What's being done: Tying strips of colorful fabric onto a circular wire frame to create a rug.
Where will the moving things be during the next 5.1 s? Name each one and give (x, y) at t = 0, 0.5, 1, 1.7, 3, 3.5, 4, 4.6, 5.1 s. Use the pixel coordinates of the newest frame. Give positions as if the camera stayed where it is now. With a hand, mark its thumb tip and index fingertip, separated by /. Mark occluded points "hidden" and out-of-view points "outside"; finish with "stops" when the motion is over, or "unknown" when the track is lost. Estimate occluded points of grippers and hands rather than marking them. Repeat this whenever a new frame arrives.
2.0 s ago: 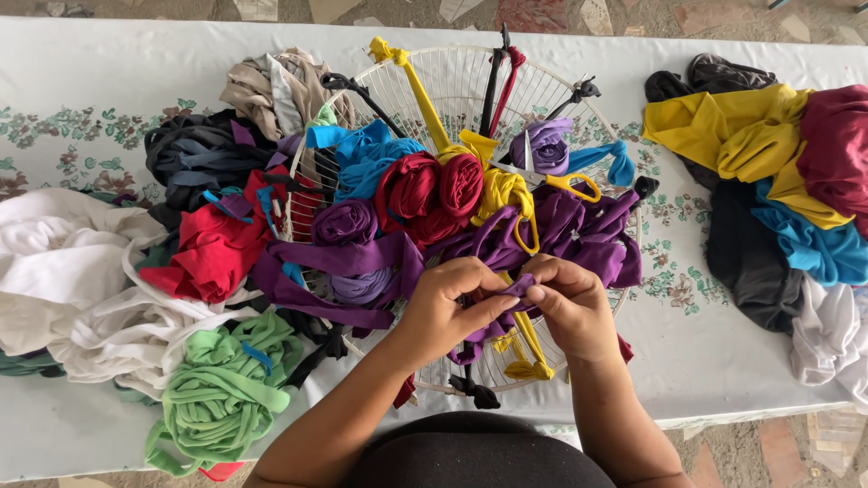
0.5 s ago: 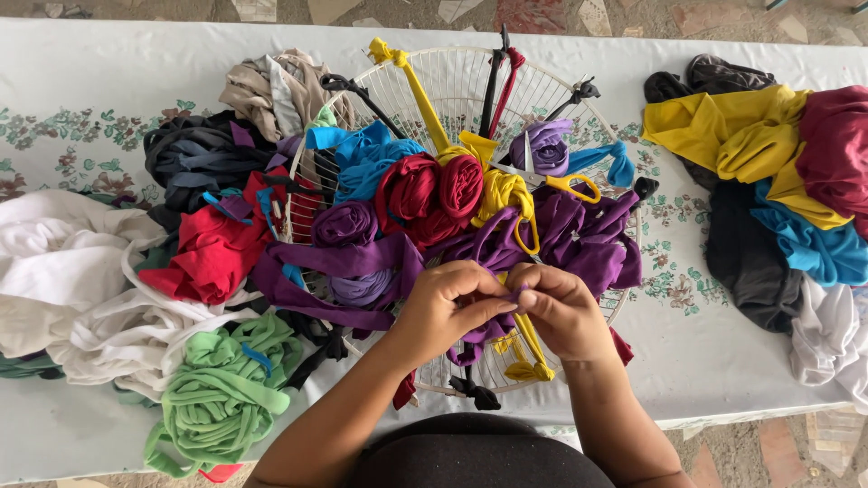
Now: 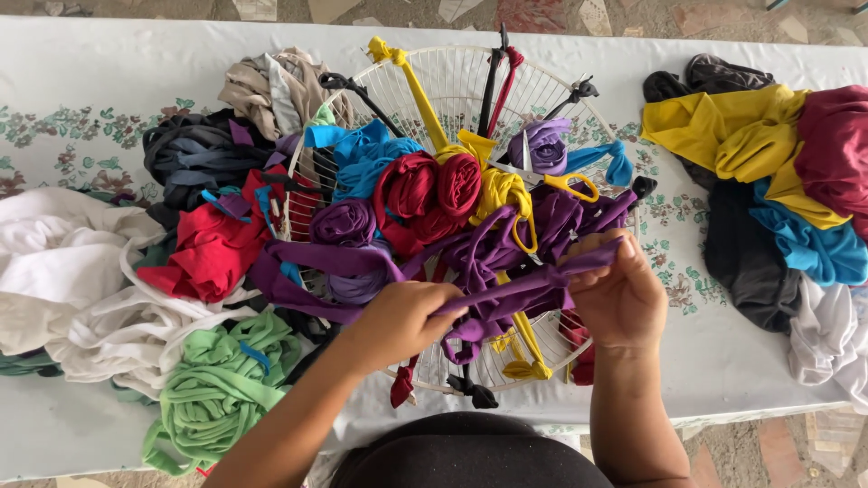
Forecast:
purple fabric strip: (522, 283) (509, 263) (489, 248) (483, 223) (474, 217) (450, 281) (507, 268) (501, 273) (495, 276)
left hand: (462, 319)/(460, 304) (413, 290)/(389, 292) (423, 291)/(413, 287) (440, 237)/(449, 240) (383, 241)/(387, 252) (373, 192)/(359, 193) (494, 278)/(494, 261) (492, 289)/(489, 273) (484, 282)/(478, 263)
right hand: (628, 245)/(615, 255) (643, 229)/(631, 230) (571, 266)/(562, 259) (535, 233)/(530, 230) (587, 224)/(577, 220) (563, 239)/(558, 235) (524, 261)/(519, 256) (515, 271)/(510, 259) (508, 274)/(502, 266)

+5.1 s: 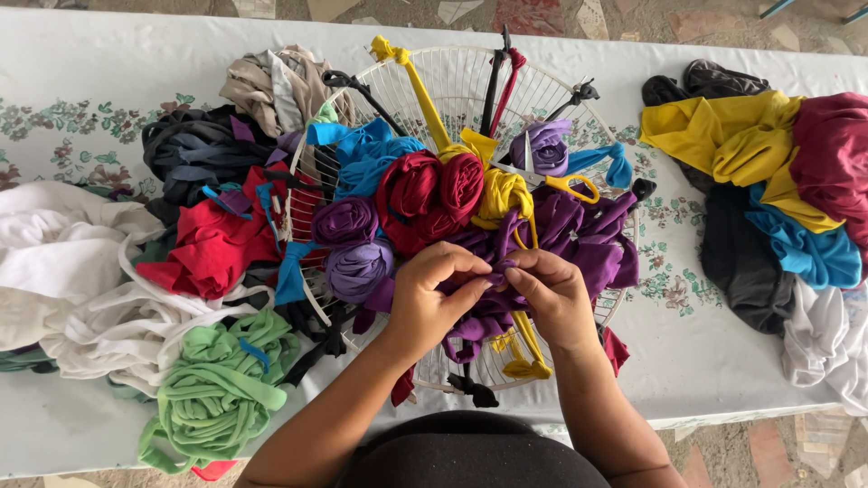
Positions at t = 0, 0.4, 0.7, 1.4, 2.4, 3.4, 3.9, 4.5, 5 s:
yellow-handled scissors: (537, 187) (537, 187) (537, 187) (537, 187) (537, 187) (537, 187) (537, 187) (589, 160) (531, 235)
left hand: (488, 281)/(483, 262) (491, 279)/(489, 268) (489, 273)/(491, 259) (494, 282)/(493, 270) (498, 300)/(488, 292) (491, 295)/(497, 278) (490, 284)/(485, 284) (469, 268)/(478, 261) (475, 272)/(478, 259)
right hand: (510, 274)/(504, 266) (511, 272)/(510, 263) (514, 272)/(509, 265) (514, 276)/(510, 268) (503, 292)/(515, 287) (518, 277)/(513, 276) (526, 247)/(525, 235) (605, 180)/(615, 170) (528, 278)/(515, 252)

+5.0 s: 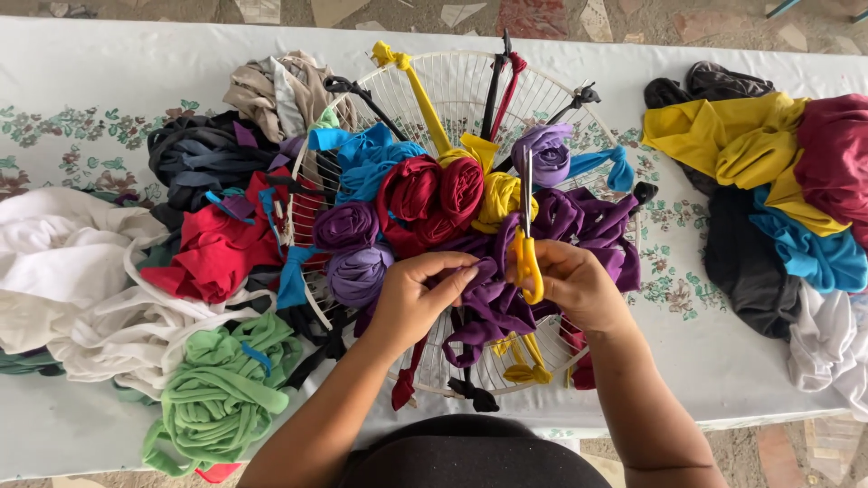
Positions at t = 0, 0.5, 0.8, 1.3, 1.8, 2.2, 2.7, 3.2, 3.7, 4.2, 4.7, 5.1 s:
purple fabric strip: (486, 274) (496, 300) (502, 269) (497, 234) (496, 233) (498, 233) (502, 231) (502, 230) (503, 232) (505, 233) (497, 233) (486, 236)
yellow-handled scissors: (526, 237) (524, 266) (535, 239) (515, 284) (518, 287) (515, 286) (508, 282) (506, 278) (507, 281) (508, 283) (509, 286) (573, 217)
left hand: (471, 274)/(474, 262) (487, 292)/(494, 286) (496, 288)/(500, 275) (471, 237)/(469, 208) (471, 232)/(468, 208) (472, 237)/(469, 208) (477, 244)/(470, 202) (477, 245)/(471, 199) (479, 249)/(471, 200) (481, 253)/(476, 203) (475, 253)/(469, 202) (468, 255)/(461, 201)
right hand: (525, 280)/(512, 254) (502, 288)/(511, 252) (522, 263)/(525, 213) (520, 323)/(524, 317) (524, 323)/(524, 318) (520, 321)/(521, 317) (511, 317)/(513, 311) (506, 314)/(513, 306) (504, 317)/(514, 308) (506, 319)/(513, 310) (514, 329)/(516, 316) (576, 267)/(600, 235)

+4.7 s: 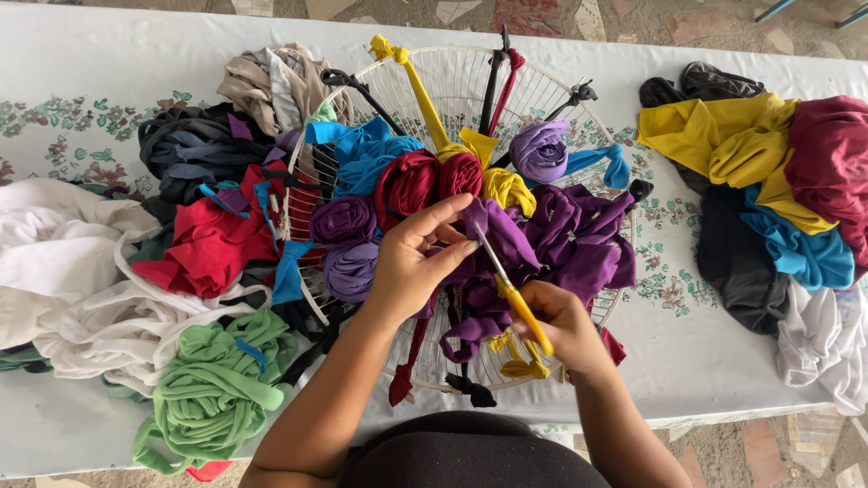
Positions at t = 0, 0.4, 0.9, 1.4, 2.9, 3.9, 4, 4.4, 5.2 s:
purple fabric strip: (498, 230) (487, 234) (519, 264) (525, 290) (477, 324) (508, 291) (509, 291) (514, 289) (508, 279)
yellow-handled scissors: (507, 285) (572, 217) (559, 192) stops
left hand: (475, 251)/(470, 199) (469, 252)/(463, 198) (486, 286)/(509, 261) (510, 301)/(514, 280) (467, 314)/(517, 227) (494, 286)/(494, 277) (496, 285)/(493, 277) (501, 290)/(495, 275) (499, 285)/(498, 263)
right hand: (512, 327)/(514, 314) (575, 267)/(599, 236) (521, 278)/(519, 267) (536, 290)/(526, 289) (478, 319)/(480, 307) (525, 300)/(519, 294) (532, 296)/(525, 289) (535, 289)/(529, 286) (516, 285)/(513, 275)

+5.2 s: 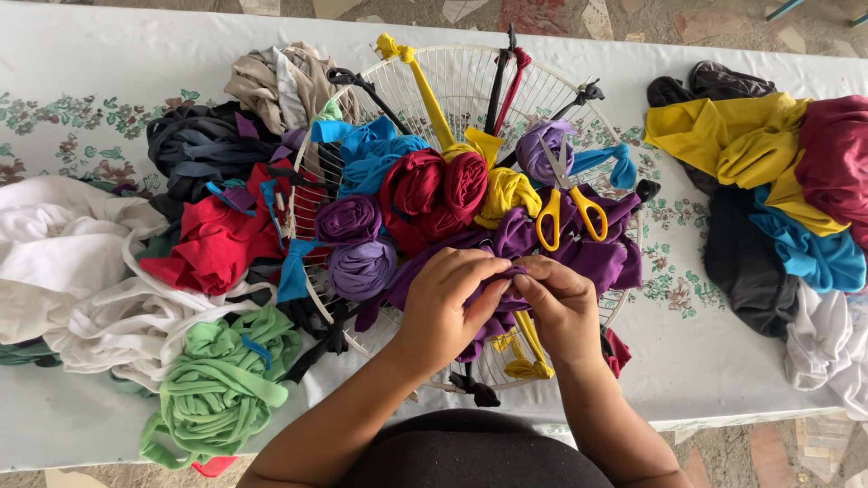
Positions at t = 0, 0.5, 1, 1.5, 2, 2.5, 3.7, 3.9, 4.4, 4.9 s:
purple fabric strip: (513, 277) (506, 288) (500, 296) (498, 297) (495, 294) (497, 296) (488, 295) (488, 295) (500, 293) (488, 301)
left hand: (503, 283)/(503, 261) (498, 289)/(492, 279) (488, 286)/(490, 281) (491, 304)/(486, 299) (482, 290)/(477, 289) (486, 302)/(488, 288) (480, 300)/(477, 293) (477, 294)/(473, 285) (487, 303)/(486, 291) (473, 291)/(471, 286)
right hand: (521, 283)/(518, 273) (507, 285)/(518, 286) (509, 300)/(515, 295) (505, 304)/(514, 295) (491, 311)/(499, 296) (514, 286)/(503, 286) (494, 301)/(495, 296) (487, 300)/(502, 291) (504, 295)/(505, 288) (487, 309)/(498, 304)

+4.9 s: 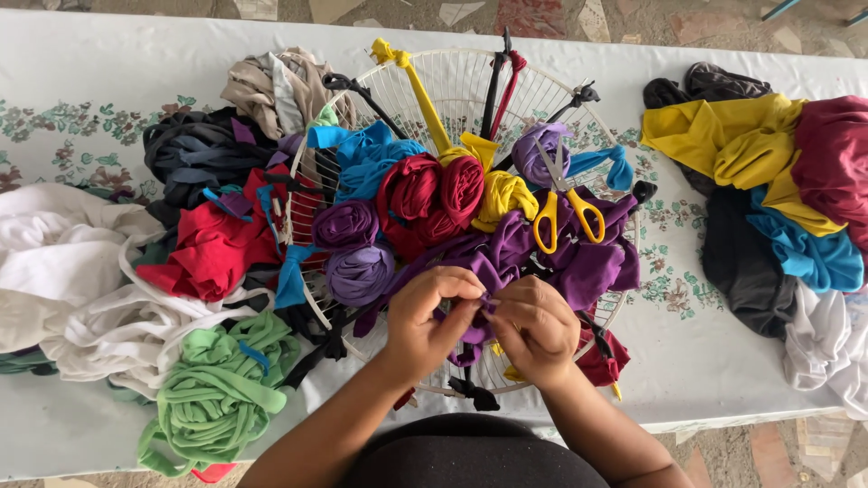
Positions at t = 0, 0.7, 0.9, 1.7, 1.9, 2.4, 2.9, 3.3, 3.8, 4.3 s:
purple fabric strip: (488, 305) (490, 309) (488, 311) (490, 315) (491, 320) (495, 289) (489, 290) (486, 282) (486, 284) (486, 289)
left hand: (474, 295)/(471, 291) (472, 330)/(484, 318) (475, 326)/(485, 314) (473, 337)/(486, 321) (473, 336)/(481, 321) (488, 299)/(477, 281) (480, 298)/(476, 293) (483, 299)/(481, 285) (483, 306)/(476, 298) (484, 302)/(474, 295)
right hand: (487, 313)/(499, 308) (505, 310)/(500, 305) (496, 317)/(498, 305) (501, 323)/(501, 315) (497, 319)/(494, 313) (509, 285)/(505, 281) (508, 291)/(498, 288) (495, 296)/(500, 285) (502, 297)/(495, 291) (496, 303)/(501, 292)

